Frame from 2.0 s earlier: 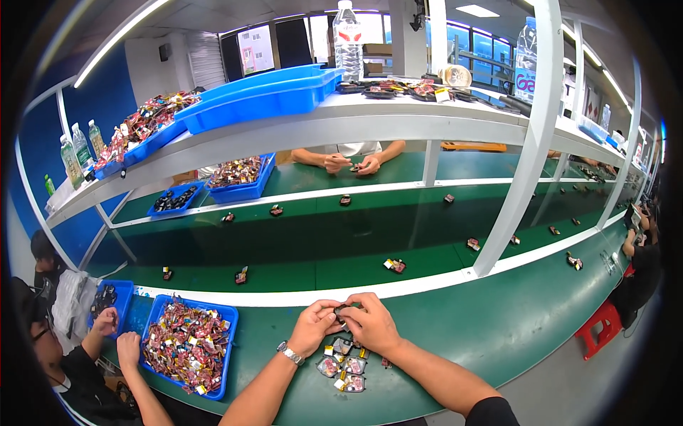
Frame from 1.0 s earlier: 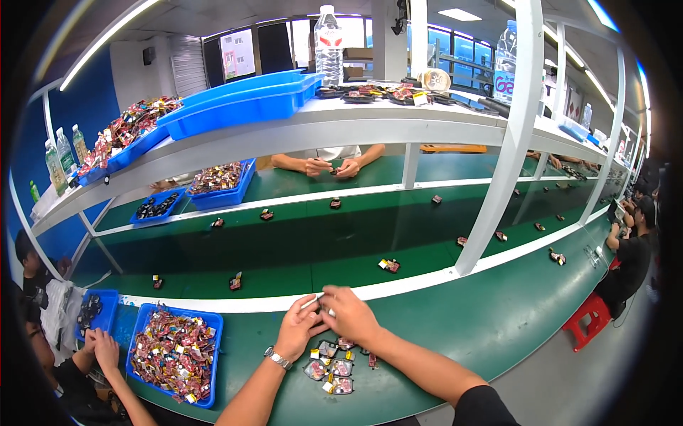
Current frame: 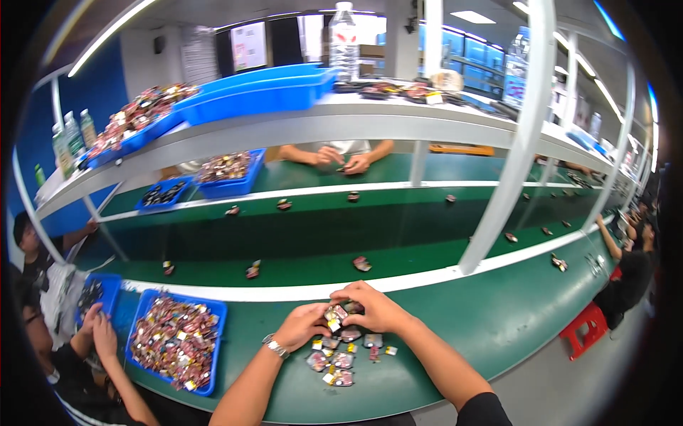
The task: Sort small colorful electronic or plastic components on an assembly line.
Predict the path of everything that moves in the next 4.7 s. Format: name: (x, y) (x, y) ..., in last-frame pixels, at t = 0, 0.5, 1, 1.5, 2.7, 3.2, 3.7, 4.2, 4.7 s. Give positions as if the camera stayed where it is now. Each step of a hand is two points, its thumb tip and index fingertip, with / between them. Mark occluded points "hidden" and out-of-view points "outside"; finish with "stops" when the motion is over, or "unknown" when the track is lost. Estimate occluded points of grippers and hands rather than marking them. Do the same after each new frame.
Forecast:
black casing with red circuit board: (337, 314) (317, 310) (319, 308) (315, 304) (322, 301) (324, 299) (318, 300) (325, 299) (325, 284)
left hand: (322, 306)/(336, 306) (317, 307)/(322, 299) (314, 313)/(320, 305) (320, 322)/(324, 306) (314, 316)/(318, 308) (312, 313)/(316, 304) (313, 314)/(316, 304) (313, 315)/(317, 305) (307, 307)/(306, 293)
right hand: (347, 325)/(335, 297) (327, 313)/(324, 300) (329, 323)/(327, 316) (327, 321)/(327, 314) (322, 321)/(318, 314) (326, 320)/(320, 310) (325, 318)/(321, 311) (323, 316)/(323, 312) (330, 296)/(330, 284)

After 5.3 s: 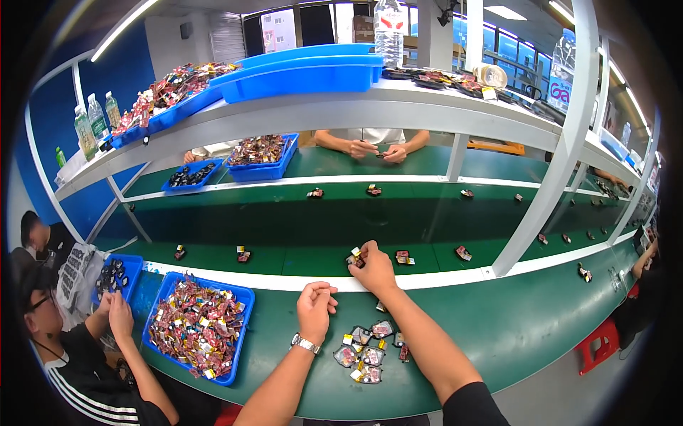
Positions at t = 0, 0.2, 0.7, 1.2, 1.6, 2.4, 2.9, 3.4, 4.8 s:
black casing with red circuit board: (355, 259) (351, 298) (369, 301) (367, 297) (372, 296) (381, 293) (394, 290) (387, 291) (381, 291)
left hand: (326, 291)/(328, 286) (328, 287)/(338, 287) (351, 304)/(357, 293) (351, 307)/(356, 295) (354, 309)/(358, 297) (356, 315)/(360, 300) unknown
right hand: (355, 267)/(366, 255) (364, 306)/(356, 285) (361, 308)/(364, 296) (368, 311)/(361, 303) (369, 310)/(366, 305) (367, 316)/(365, 311) (362, 318)/(361, 311) (360, 317)/(357, 310) (362, 314)/(358, 305)

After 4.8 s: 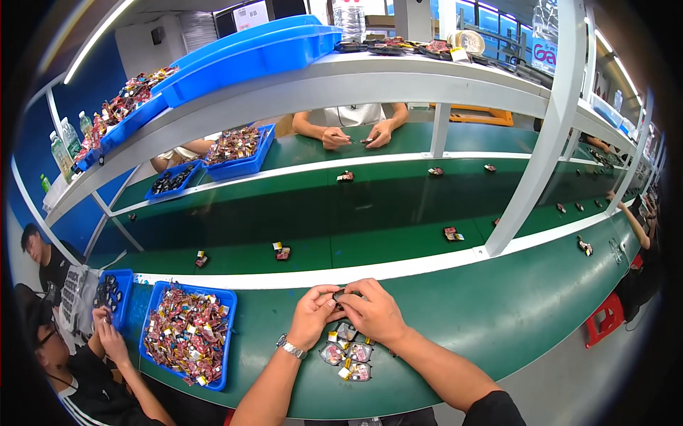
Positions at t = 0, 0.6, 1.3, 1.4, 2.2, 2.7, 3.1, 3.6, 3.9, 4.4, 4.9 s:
black casing with red circuit board: (339, 297) (336, 301) (318, 294) (314, 289) (366, 249) stops
black casing with red circuit board: (282, 252) (282, 252) (282, 252) (282, 252) (305, 253) (331, 306) (330, 302) (335, 299) (335, 300) (340, 302) (342, 306)
left hand: (334, 300)/(337, 289) (335, 301)/(338, 291) (330, 294)/(331, 282) (328, 292)/(329, 280) (302, 284)/(302, 282) (332, 294)/(342, 284) (334, 300)/(339, 287) (333, 300)/(339, 289) (335, 303)/(341, 287) (340, 307)/(344, 292) (338, 305)/(342, 293)
right hand: (347, 308)/(341, 300) (349, 307)/(344, 299) (338, 298)/(335, 286) (337, 295)/(335, 282) (315, 256)/(321, 241) (346, 308)/(340, 293) (346, 305)/(342, 297) (346, 310)/(347, 304) (345, 307)/(342, 302) (346, 309)/(345, 305) (345, 312)/(343, 304)

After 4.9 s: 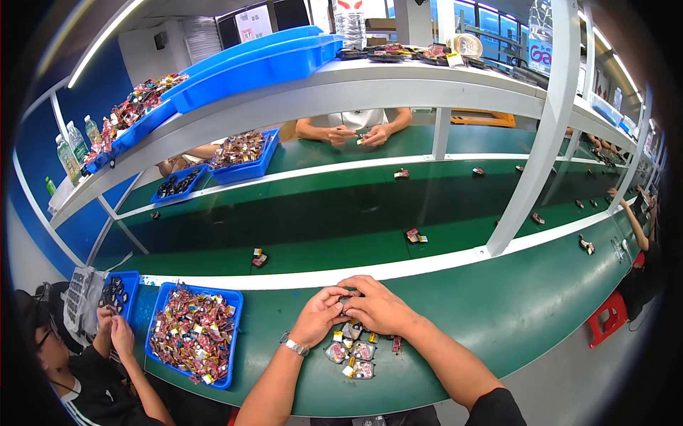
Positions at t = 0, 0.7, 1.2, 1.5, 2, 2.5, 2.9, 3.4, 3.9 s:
black casing with red circuit board: (346, 304) (348, 302) (346, 300) (349, 299) (343, 300) (344, 298) (345, 292) (354, 245) (409, 242)
black casing with red circuit board: (259, 259) (259, 259) (259, 259) (259, 259) (259, 259) (259, 259) (259, 259) (259, 259) (273, 274)
left hand: (343, 304)/(346, 293) (335, 299)/(342, 290) (333, 299)/(338, 290) (334, 299)/(339, 290) (333, 298)/(337, 287) (336, 297)/(340, 287) (336, 297)/(340, 286) (304, 284)/(303, 274) (302, 282)/(303, 279)
right hand: (349, 311)/(348, 303) (346, 307)/(344, 301) (343, 309)/(337, 299) (347, 305)/(342, 299) (346, 300)/(345, 294) (347, 302)/(346, 296) (343, 301)/(342, 291) (359, 249)/(365, 241) (319, 274)/(317, 241)

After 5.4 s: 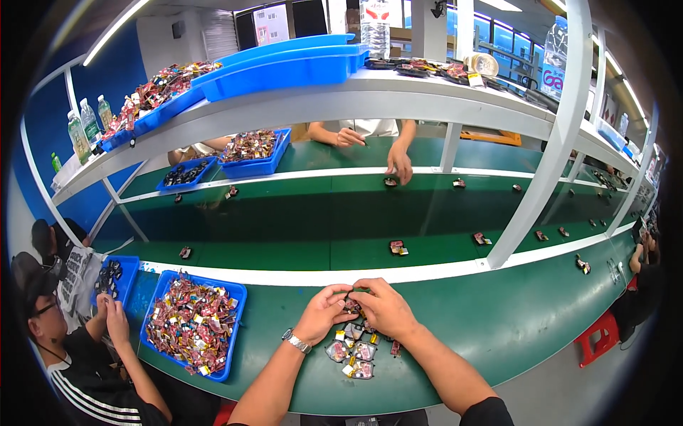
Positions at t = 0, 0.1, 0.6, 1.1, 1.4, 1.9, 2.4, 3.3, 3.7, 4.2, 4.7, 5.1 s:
black casing with red circuit board: (352, 304) (351, 304) (355, 302) (362, 306) (363, 304) (361, 302) (360, 301) (354, 297) (351, 296) (351, 293) (375, 246) (390, 248)
left hand: (345, 302)/(352, 287) (346, 303)/(351, 287) (347, 310)/(351, 290) (349, 310)/(353, 293) (347, 306)/(349, 294) (344, 305)/(347, 294) (341, 303)/(342, 292) (343, 299)/(343, 289) (344, 299)/(345, 289) (342, 298)/(343, 287) (334, 291)/(336, 278) (343, 297)/(346, 286)
right hand: (363, 305)/(355, 297) (361, 306)/(354, 298) (359, 315)/(357, 310) (357, 315)/(356, 311) (355, 311)/(355, 307) (353, 311)/(351, 303) (349, 312)/(345, 302) (355, 305)/(351, 297) (354, 304)/(351, 297) (350, 304)/(349, 294) (378, 251)/(381, 243) (375, 298)/(382, 291)

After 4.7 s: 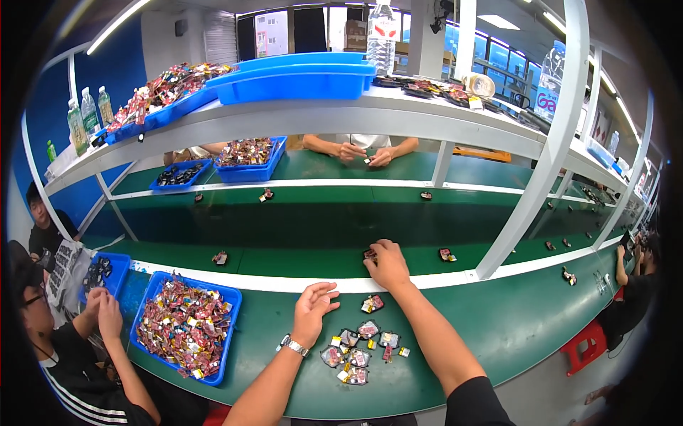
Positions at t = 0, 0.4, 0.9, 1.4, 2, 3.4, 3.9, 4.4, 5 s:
black casing with red circuit board: (370, 255) (386, 256) stops
black casing with red circuit board: (371, 305) (363, 307) (350, 306) (349, 307) (348, 310) (344, 308) (344, 307) (344, 304) (343, 300)
left hand: (327, 297)/(329, 285) (336, 304)/(338, 293) (340, 308)/(347, 296) (341, 311)/(346, 296) (340, 310)/(346, 299) (338, 307)/(344, 298) (337, 308)/(343, 298) (335, 306)/(339, 296) (334, 305)/(338, 292)
right hand: (370, 260)/(372, 252) (366, 305)/(373, 299) (355, 305)/(351, 299) (350, 312)/(348, 307) (350, 315)/(349, 310) (350, 311)/(347, 304) (349, 314)/(348, 308) (346, 315)/(343, 306) (343, 308)/(344, 292)

